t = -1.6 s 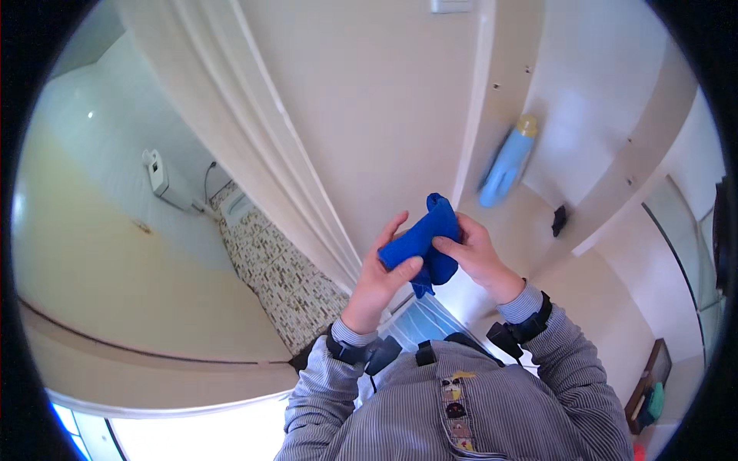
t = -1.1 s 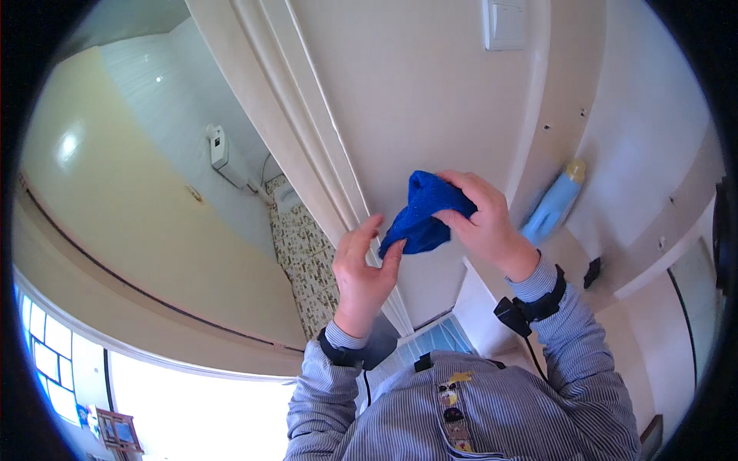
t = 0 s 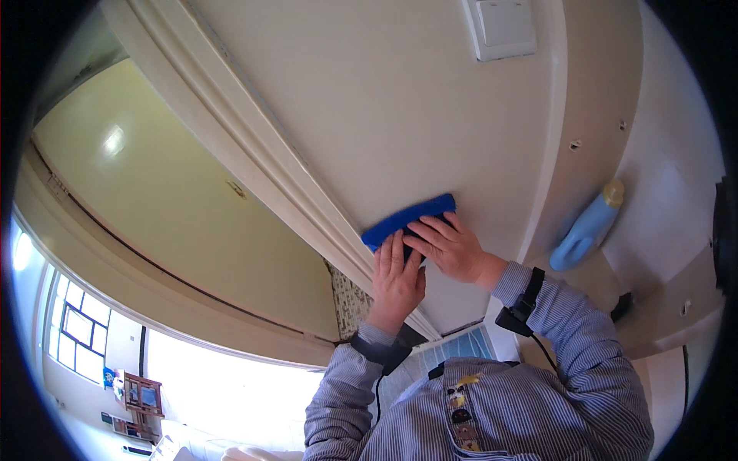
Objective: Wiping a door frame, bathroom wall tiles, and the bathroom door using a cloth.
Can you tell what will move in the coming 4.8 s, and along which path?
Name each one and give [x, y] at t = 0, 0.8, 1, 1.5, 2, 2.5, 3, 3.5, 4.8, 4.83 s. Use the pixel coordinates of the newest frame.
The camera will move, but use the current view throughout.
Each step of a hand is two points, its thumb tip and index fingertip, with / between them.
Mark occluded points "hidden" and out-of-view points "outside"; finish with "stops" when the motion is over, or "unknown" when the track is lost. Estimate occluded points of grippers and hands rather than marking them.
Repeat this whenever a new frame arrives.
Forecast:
blue cloth: [408, 221] [433, 204] [434, 155] [482, 183] [505, 147] [490, 229] [414, 253] [459, 229] [436, 290] [436, 286]
left hand: [417, 268]/[416, 237] [444, 254]/[448, 226] [448, 218]/[454, 183] [483, 241]/[496, 209] [500, 203]/[517, 174] [480, 265]/[491, 251] [407, 294]/[419, 280] [450, 273]/[464, 257] [426, 310]/[436, 301] [425, 310]/[434, 300]
right hand: [423, 252]/[407, 233] [453, 236]/[436, 217] [459, 198]/[442, 174] [493, 215]/[484, 196] [513, 184]/[509, 162] [481, 253]/[491, 238] [410, 280]/[418, 266] [456, 256]/[463, 240] [422, 303]/[428, 299] [420, 302]/[426, 298]

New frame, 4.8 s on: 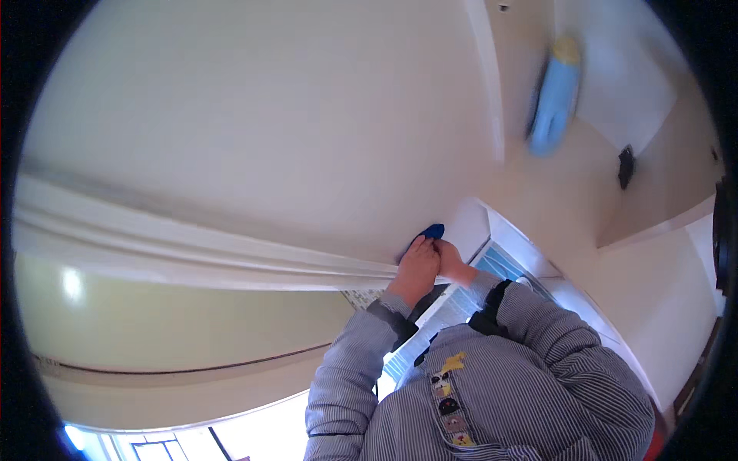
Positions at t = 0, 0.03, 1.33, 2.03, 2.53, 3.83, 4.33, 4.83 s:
blue cloth: [429, 234] [428, 230] [332, 253] [251, 243] [365, 242] [412, 257] [331, 250] [159, 155]
left hand: [432, 262]/[436, 246] [430, 263]/[434, 247] [390, 282]/[368, 264] [326, 266]/[273, 256] [407, 257]/[370, 257] [431, 264]/[416, 264] [368, 259]/[332, 259] [251, 198]/[157, 179]
right hand: [424, 255]/[427, 246] [421, 255]/[424, 247] [372, 266]/[341, 265] [289, 270]/[261, 267] [388, 261]/[365, 258] [432, 271]/[425, 267] [369, 282]/[353, 278] [252, 169]/[207, 177]

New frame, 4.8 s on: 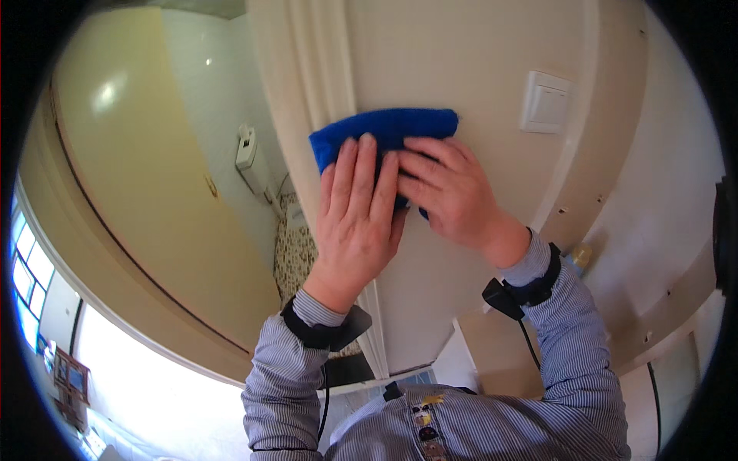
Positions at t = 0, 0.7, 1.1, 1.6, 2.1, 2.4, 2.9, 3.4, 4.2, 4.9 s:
blue cloth: [384, 136] [531, 159] [506, 197] [415, 311] [294, 385] [218, 369] [92, 256] [161, 317] [155, 326] [130, 310]
left hand: [389, 207]/[388, 150] [511, 213]/[539, 171] [504, 238]/[518, 211] [420, 317]/[423, 308] [282, 389]/[280, 370] [218, 381]/[208, 362] [106, 279]/[98, 257] [173, 344]/[160, 324] [166, 343]/[160, 333] [156, 332]/[134, 318]
right hand: [417, 198]/[396, 176] [529, 204]/[528, 180] [500, 231]/[507, 215] [423, 321]/[421, 309] [298, 381]/[286, 372] [228, 367]/[215, 360] [116, 265]/[101, 255] [179, 332]/[163, 324] [170, 328]/[159, 324] [139, 325]/[127, 323]

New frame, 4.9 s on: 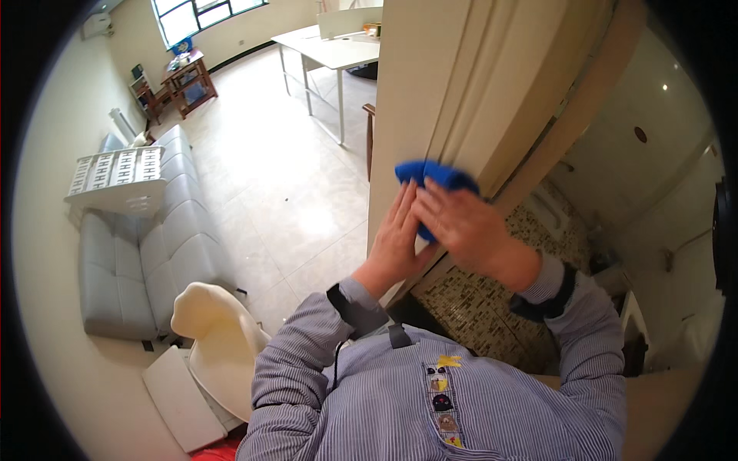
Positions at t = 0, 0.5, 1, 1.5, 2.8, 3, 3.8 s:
blue cloth: [435, 184] [416, 178] [411, 104] [386, 226] [403, 128] [399, 147] [480, 115]
left hand: [433, 241]/[423, 194] [411, 236]/[409, 188] [404, 160]/[402, 115] [388, 259]/[383, 228] [394, 172]/[398, 129] [386, 189]/[404, 155] [478, 109]/[490, 99]
right hand: [440, 228]/[420, 203] [413, 212]/[404, 190] [411, 152]/[400, 123] [388, 257]/[383, 237] [384, 162]/[376, 140] [376, 182]/[368, 159] [380, 102]/[385, 101]

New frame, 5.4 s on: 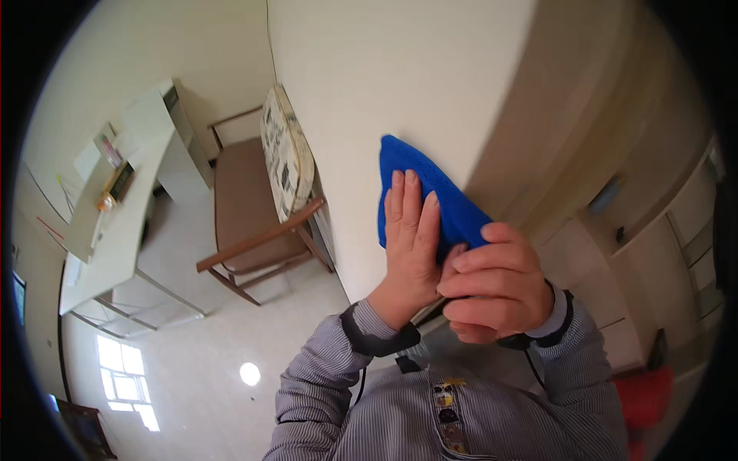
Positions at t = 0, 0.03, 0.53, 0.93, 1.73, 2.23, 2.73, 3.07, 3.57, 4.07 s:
blue cloth: [431, 201] [438, 192] [499, 89] [435, 239] [471, 246] [440, 311] [471, 267] [453, 279] [466, 309] [486, 311]
left hand: [461, 243]/[438, 191] [465, 234]/[449, 187] [515, 137]/[556, 113] [447, 245]/[464, 230] [473, 254]/[474, 233] [432, 312]/[407, 310] [483, 260]/[458, 283] [472, 274]/[461, 313] [468, 302]/[478, 333] [500, 311]/[501, 330]
right hand: [451, 319]/[456, 302] [464, 321]/[470, 305] [484, 281]/[484, 277] [477, 321]/[471, 314] [497, 327]/[490, 319] [486, 277]/[478, 272] [484, 244]/[473, 242] [488, 221]/[477, 220] [414, 64]/[403, 67] [400, 79]/[393, 82]

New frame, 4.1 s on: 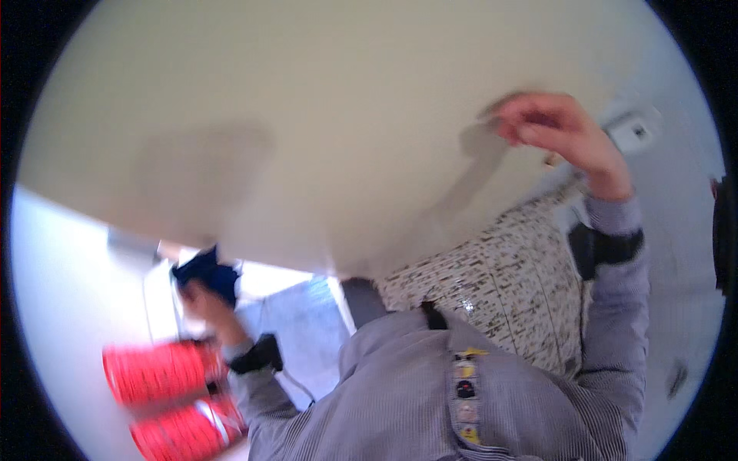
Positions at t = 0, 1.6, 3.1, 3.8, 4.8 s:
blue cloth: [208, 277] [474, 70] [469, 62] [487, 15] [487, 3]
left hand: [192, 278]/[183, 274] [499, 26]/outside [594, 318]/[600, 300] [570, 170]/[564, 151] [660, 294]/[660, 281]
right hand: [521, 133]/[499, 116] [469, 26]/outside [480, 22]/outside outside outside

